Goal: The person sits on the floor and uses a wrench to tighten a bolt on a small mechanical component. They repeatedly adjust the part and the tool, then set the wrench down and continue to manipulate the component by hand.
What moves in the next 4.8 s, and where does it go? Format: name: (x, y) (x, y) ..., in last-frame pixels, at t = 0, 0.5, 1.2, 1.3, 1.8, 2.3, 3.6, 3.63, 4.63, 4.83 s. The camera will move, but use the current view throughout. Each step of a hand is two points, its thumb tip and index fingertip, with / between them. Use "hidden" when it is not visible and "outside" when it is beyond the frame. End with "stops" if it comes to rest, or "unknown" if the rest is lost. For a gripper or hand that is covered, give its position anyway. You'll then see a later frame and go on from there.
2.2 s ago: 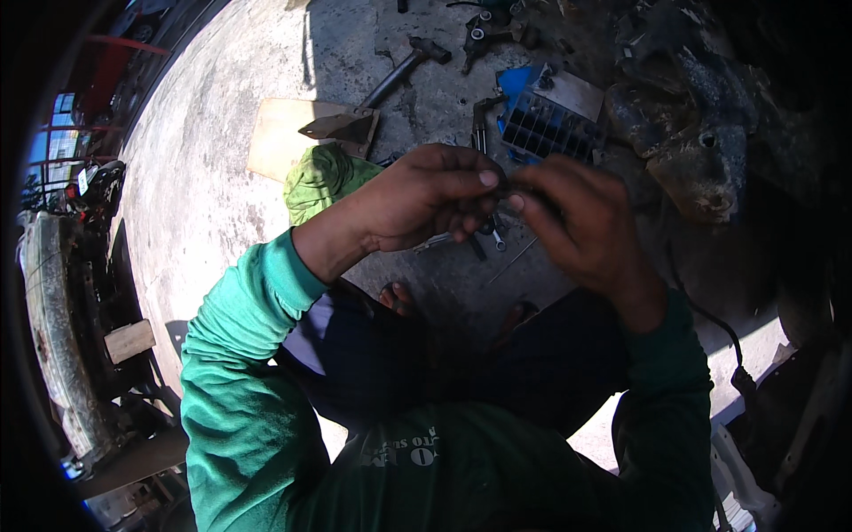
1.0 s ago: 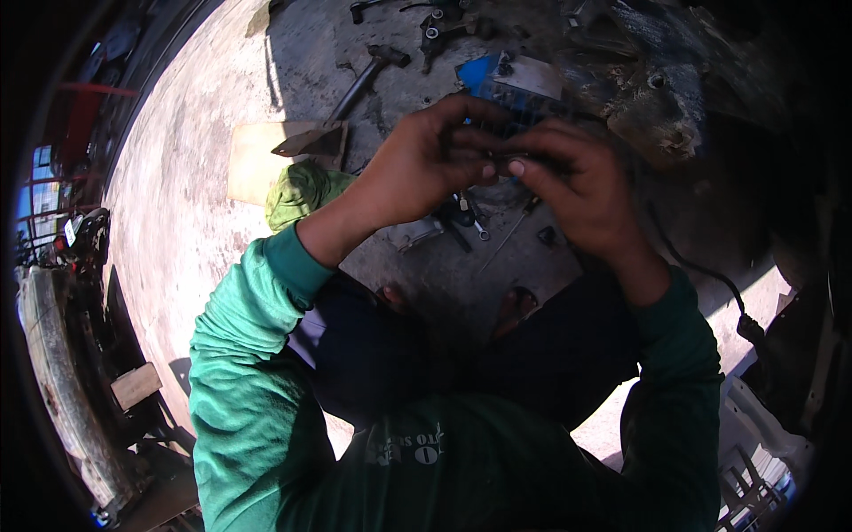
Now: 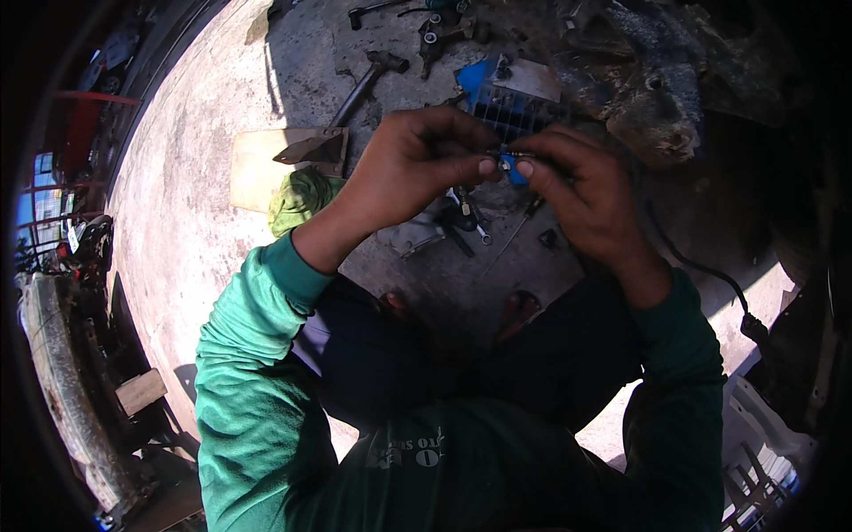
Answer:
left hand: (490, 167)/(489, 145) (490, 158)/(491, 152) (487, 160)/(494, 155) (487, 164)/(494, 155) (491, 169)/(495, 157) (495, 149)/(497, 162) (498, 174)/(499, 168) (497, 174)/(499, 168) (498, 166)/(497, 170) (498, 166)/(500, 169)

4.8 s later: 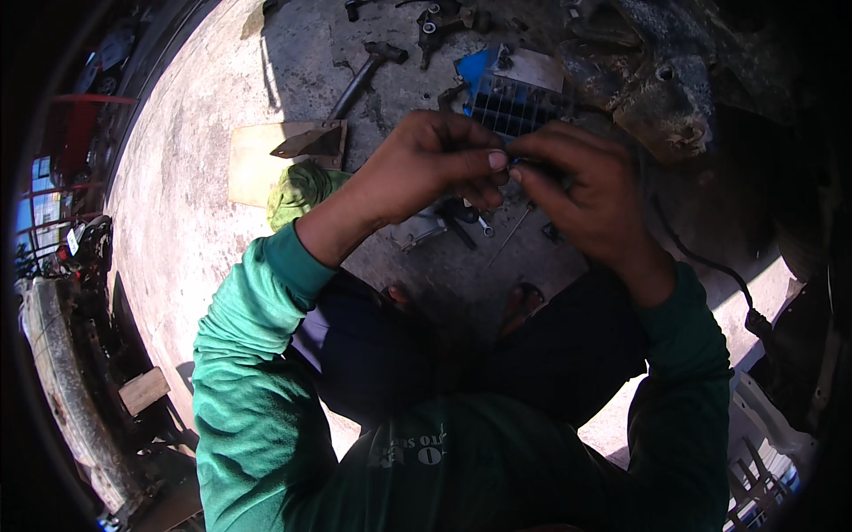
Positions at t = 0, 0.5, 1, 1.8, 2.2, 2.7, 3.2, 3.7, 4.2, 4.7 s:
small metal valve stem: (514, 160) (509, 155) (513, 157) (523, 142) (526, 137) (523, 135) (521, 141) (517, 148) (521, 155) (505, 174)
left hand: (501, 157)/(503, 161) (500, 156)/(504, 154) (505, 163)/(508, 161) (504, 145)/(499, 147) (502, 143)/(499, 147) (499, 141)/(495, 145) (499, 147)/(499, 145) (497, 140)/(500, 152) (493, 144)/(497, 140) (493, 152)/(496, 130)
right hand: (526, 170)/(519, 151) (527, 161)/(520, 141) (528, 164)/(526, 149) (526, 150)/(514, 139) (530, 143)/(516, 133) (530, 143)/(517, 128) (527, 153)/(515, 136) (524, 160)/(520, 140) (526, 157)/(525, 134) (514, 164)/(504, 149)

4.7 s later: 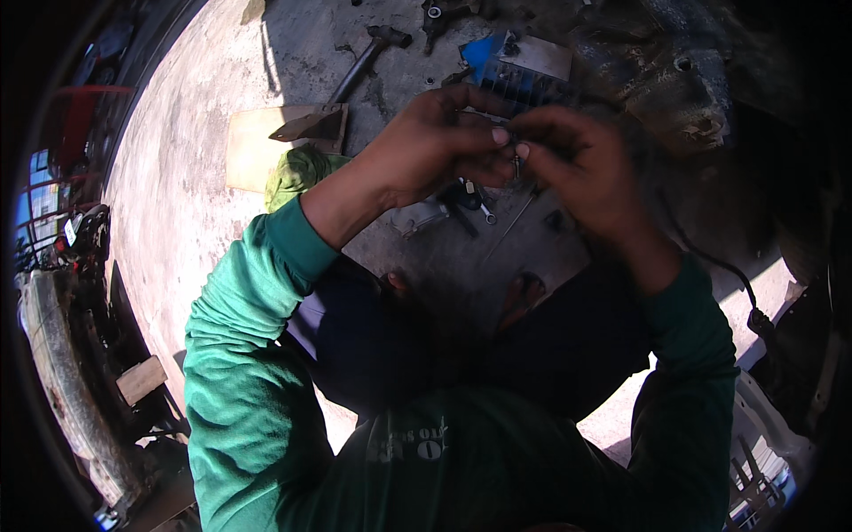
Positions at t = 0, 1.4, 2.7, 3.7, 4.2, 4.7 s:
small metal valve stem: (516, 157) hidden (490, 109) (511, 114) stops
gas cutting torch with brass body: hidden (462, 141) (393, 70) (429, 72) (428, 70) (422, 70)
left hand: (505, 134)/(507, 112) (467, 119)/(454, 118) (382, 29)/(389, 24) (388, 10)/(422, 18) (395, 11)/(417, 35) (385, 10)/(408, 22)
right hand: (526, 147)/(516, 131) (556, 208)/(553, 195) (531, 129)/(514, 116) stops

